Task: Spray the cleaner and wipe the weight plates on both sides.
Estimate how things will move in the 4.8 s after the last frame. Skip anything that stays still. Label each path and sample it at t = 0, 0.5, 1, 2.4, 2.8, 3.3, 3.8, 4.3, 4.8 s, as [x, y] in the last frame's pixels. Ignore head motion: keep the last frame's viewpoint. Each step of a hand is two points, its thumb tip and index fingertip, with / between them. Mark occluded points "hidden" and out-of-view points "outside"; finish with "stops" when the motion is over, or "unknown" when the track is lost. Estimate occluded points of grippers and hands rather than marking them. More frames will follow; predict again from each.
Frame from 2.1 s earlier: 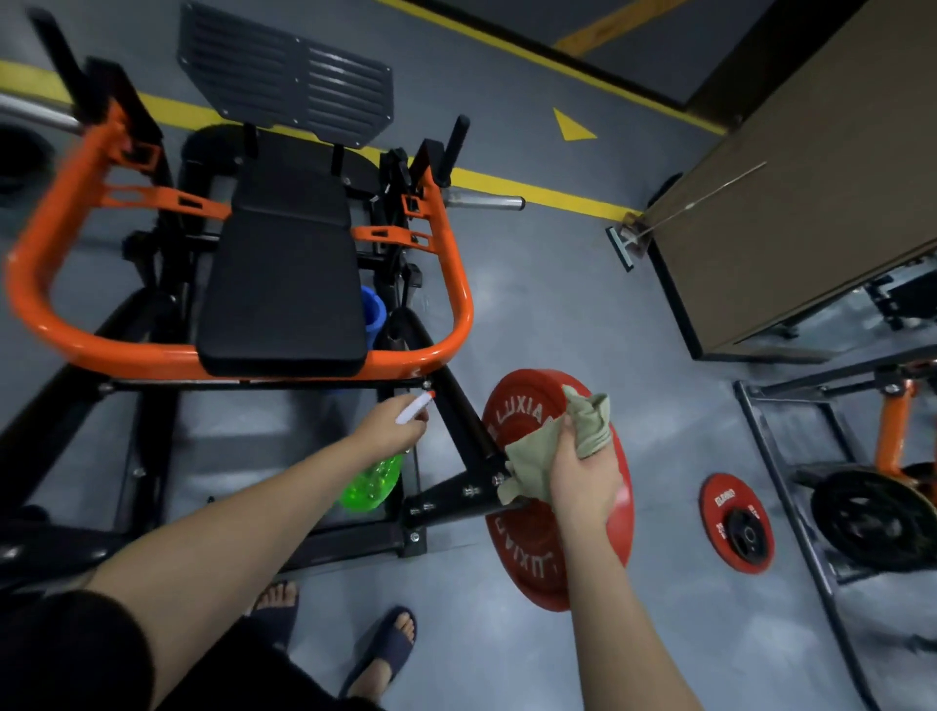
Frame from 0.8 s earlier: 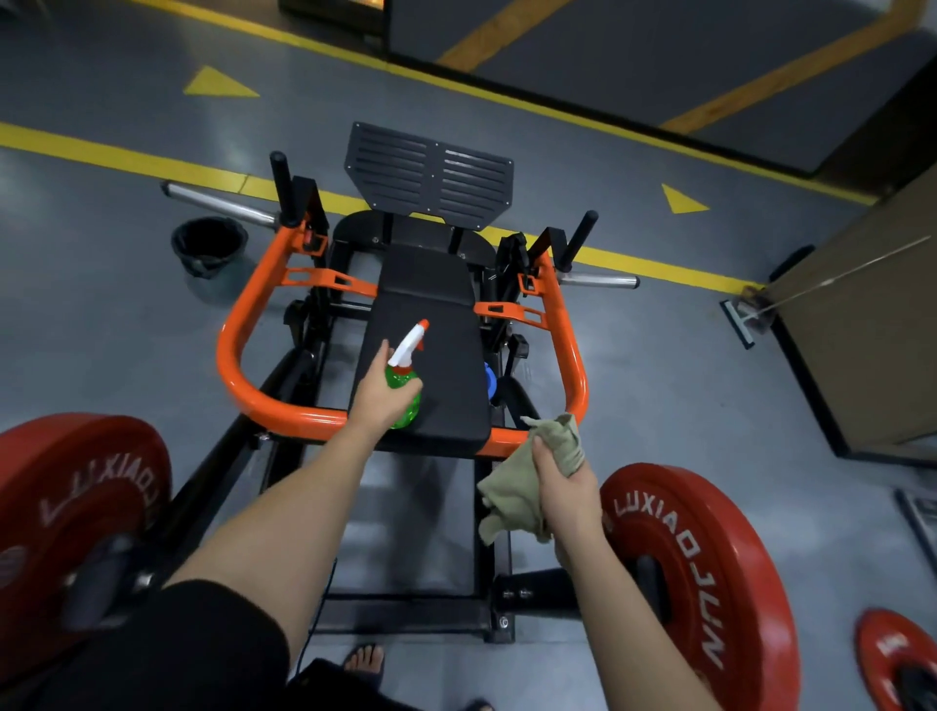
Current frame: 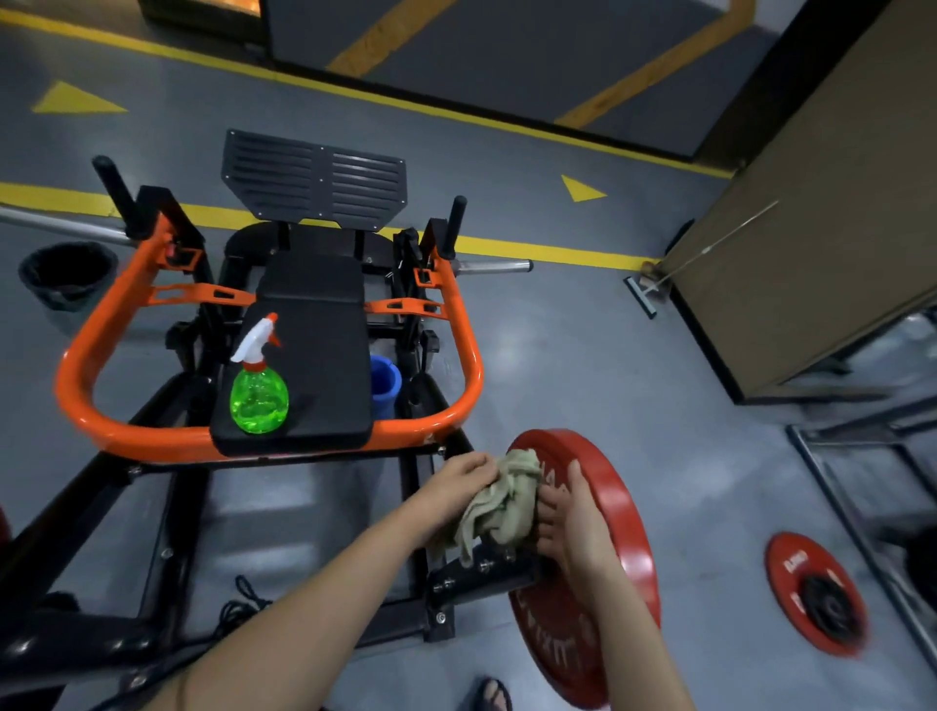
pale green cloth: [502, 501] [531, 508] [565, 537] [545, 443] [582, 492] [570, 493] [564, 504] [562, 455] [574, 524]
left hand: [500, 467]/[500, 483] [517, 495]/[515, 480] [568, 516]/[558, 506] [552, 444]/[543, 450] [580, 483]/[577, 490] [572, 467]/[571, 484] [568, 512]/[560, 497] [564, 472]/[555, 451] [573, 527]/[575, 523]
right hand: [571, 461]/[514, 481] [609, 515]/[606, 484] [614, 533]/[614, 495] [609, 526]/[611, 484] [610, 532]/[613, 490] [606, 506]/[604, 468] [596, 453]/[591, 436] [599, 528]/[608, 478] [619, 592]/[605, 460]

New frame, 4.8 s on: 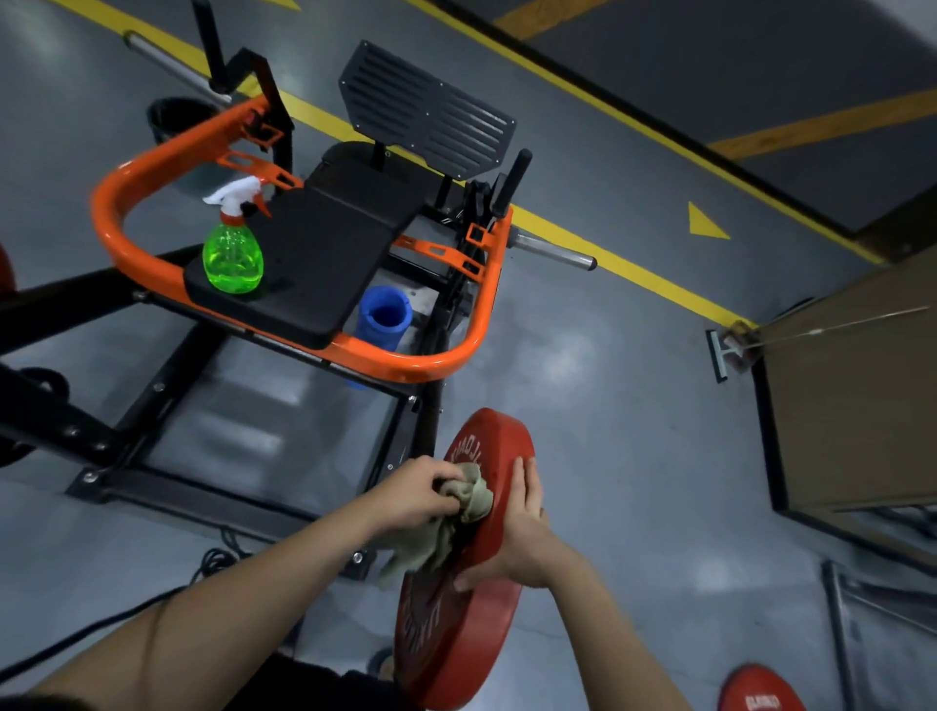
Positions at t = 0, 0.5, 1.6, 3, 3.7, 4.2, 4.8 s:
pale green cloth: [457, 504] [481, 457] [478, 476] [462, 484] [461, 481] [478, 431] [485, 417]
left hand: [454, 506]/[460, 505] [470, 472]/[481, 470] [460, 487]/[483, 464] [455, 500]/[472, 484] [458, 510]/[471, 472] [462, 441]/[477, 411] [476, 434]/[491, 429]
right hand: [455, 588]/[524, 456] [468, 572]/[527, 437] [462, 509]/[506, 444] [497, 501]/[509, 469] [461, 520]/[534, 482] [449, 599]/[538, 477] [452, 597]/[538, 470]

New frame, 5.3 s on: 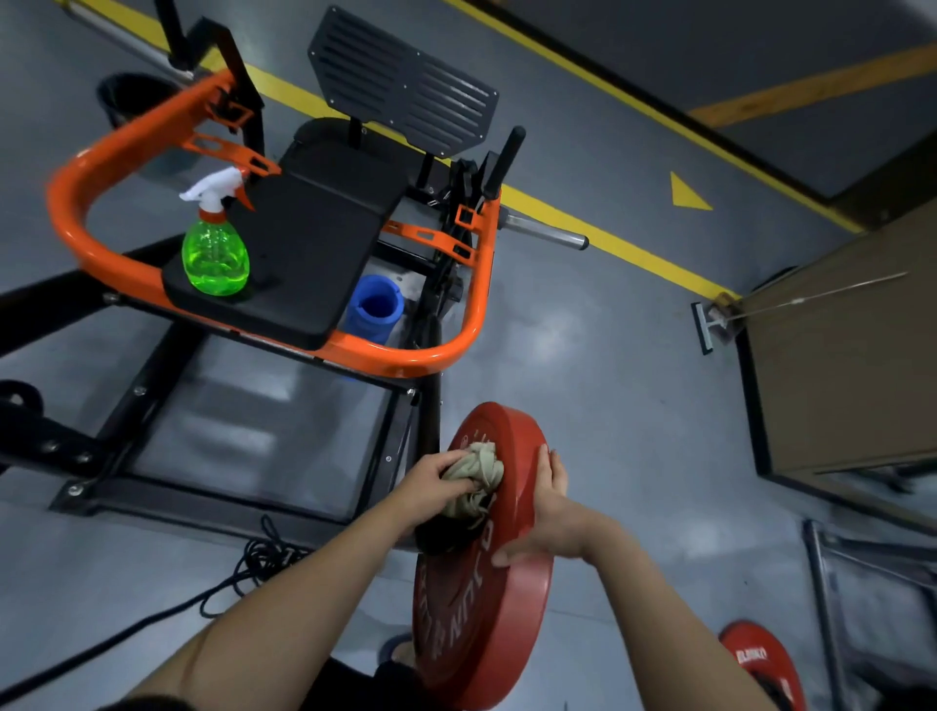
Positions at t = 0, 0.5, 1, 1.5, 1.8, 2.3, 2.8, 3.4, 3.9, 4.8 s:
pale green cloth: [474, 476] [469, 477] [484, 508] [491, 450] [486, 536] [480, 474] [478, 485] [506, 418] [498, 449] [458, 502]
large red weight plate: [482, 554] [473, 545] [481, 552] [479, 553] [476, 556] [475, 555] [464, 560] [474, 576] [472, 567] [478, 551]
left hand: [474, 491]/[484, 466] [473, 493]/[481, 471] [482, 519]/[493, 489] [489, 468]/[487, 440] [487, 540]/[496, 508] [477, 487]/[480, 464] [474, 497]/[482, 478] [507, 446]/[507, 414] [506, 470]/[504, 440] [459, 493]/[467, 484]
right hand: [493, 558]/[551, 439] [482, 545]/[547, 479] [472, 583]/[548, 492] [477, 575]/[547, 485] [479, 577]/[544, 496] [473, 537]/[542, 471] [530, 434]/[550, 420] [459, 617]/[534, 537] [460, 587]/[535, 496] [504, 416]/[536, 406]

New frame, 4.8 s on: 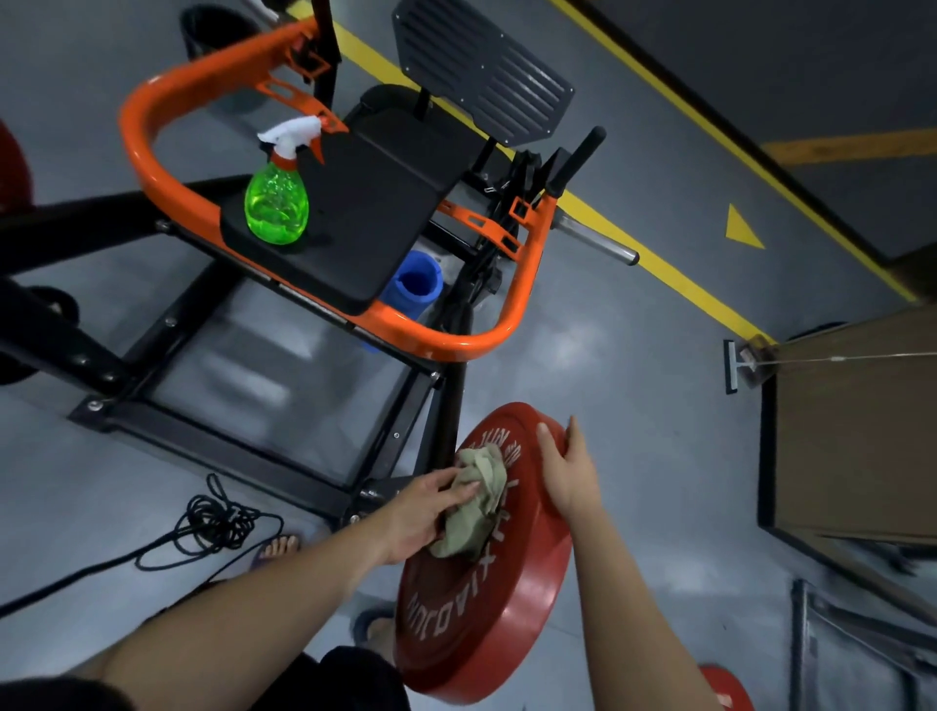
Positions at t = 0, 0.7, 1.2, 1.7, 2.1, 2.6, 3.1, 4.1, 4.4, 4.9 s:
pale green cloth: [474, 498] [508, 466] [522, 436] [485, 521] [475, 527] [520, 467] [544, 433] [489, 517] [510, 466] [503, 507]
left hand: [478, 490]/[486, 482] [511, 498]/[516, 478] [531, 453]/[537, 440] [498, 531]/[507, 500] [476, 545]/[489, 490] [515, 482]/[525, 451] [523, 458]/[537, 433] [486, 526]/[501, 508] [503, 470]/[512, 447] [501, 521]/[513, 498]
right hand: [538, 422]/[568, 418] [504, 551]/[550, 513] [458, 619]/[560, 499] [503, 571]/[556, 441] [498, 519]/[586, 484] [452, 641]/[577, 526] [467, 590]/[569, 495] [553, 458]/[564, 443] [495, 565]/[565, 532] [463, 594]/[573, 535]

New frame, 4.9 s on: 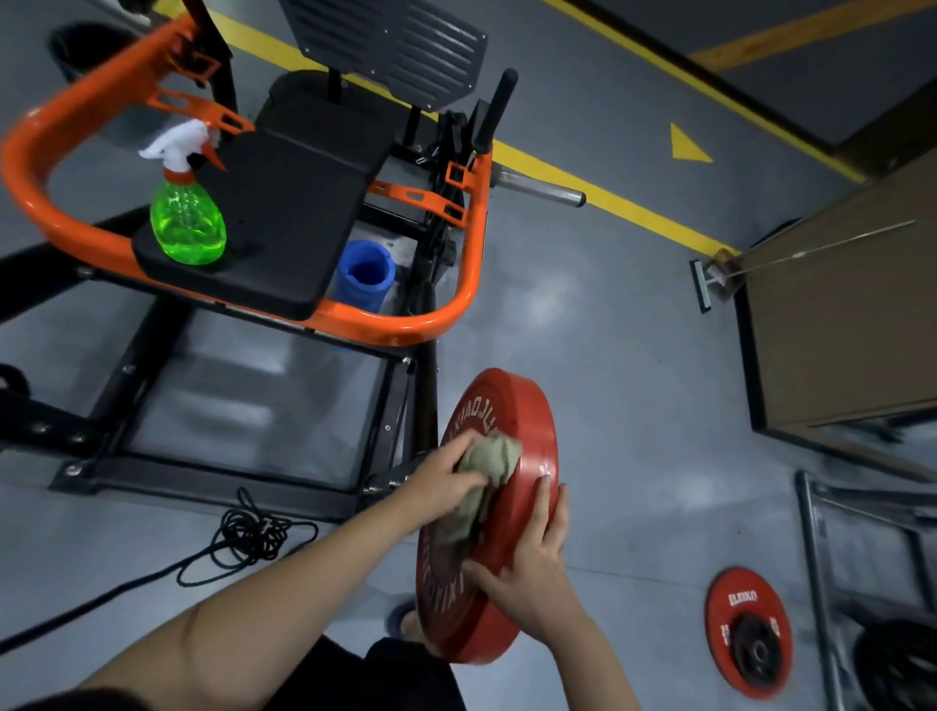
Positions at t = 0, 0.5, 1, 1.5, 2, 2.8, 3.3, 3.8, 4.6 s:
pale green cloth: [486, 472] [480, 484] [476, 480] [491, 417] [487, 468] [482, 448] [495, 481] [474, 547] [490, 455]
left hand: [487, 486]/[494, 462] [478, 497]/[484, 457] [486, 486]/[484, 465] [487, 421]/[484, 402] [486, 466]/[497, 448] [470, 483]/[485, 441] [474, 497]/[487, 462] [478, 539]/[489, 510] [487, 460]/[486, 447]
right hand: [463, 563]/[556, 482] [487, 526]/[539, 472] [548, 386]/[550, 381] [494, 509]/[522, 469] [490, 518]/[523, 475] [543, 351]/[531, 365] [548, 452]/[561, 426] [547, 460]/[558, 432] [522, 485]/[547, 452]

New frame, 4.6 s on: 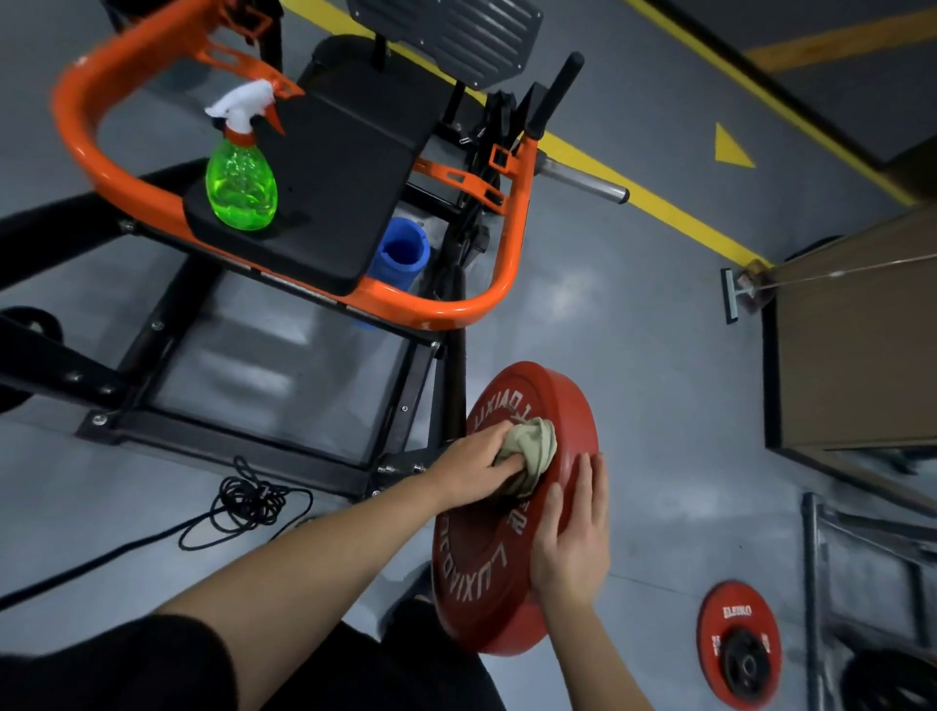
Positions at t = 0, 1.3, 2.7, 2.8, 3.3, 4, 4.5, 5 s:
green spray bottle: [242, 174] [242, 174] [242, 174] [242, 174] [242, 174] [239, 182] [502, 288] [692, 563]
pale green cloth: [527, 452] [531, 448] [490, 426] [453, 341] [54, 80] [55, 69] [451, 139] [637, 415]
large red weight plate: [514, 507] [529, 527] [510, 514] [505, 403] stops
left hand: [524, 457]/[522, 444] [535, 455]/[528, 437] [504, 383]/[520, 390] [456, 304]/[475, 311] outside/[50, 12] outside/[38, 10] [443, 89]/[451, 93] [654, 400]/[637, 397]
right hand: [561, 486]/[587, 456] [552, 512]/[580, 466] [557, 415]/[574, 405] [504, 376]/[526, 362] [208, 144]/[286, 110] [224, 133]/[271, 128] [555, 186]/[529, 190] [741, 497]/[713, 495]

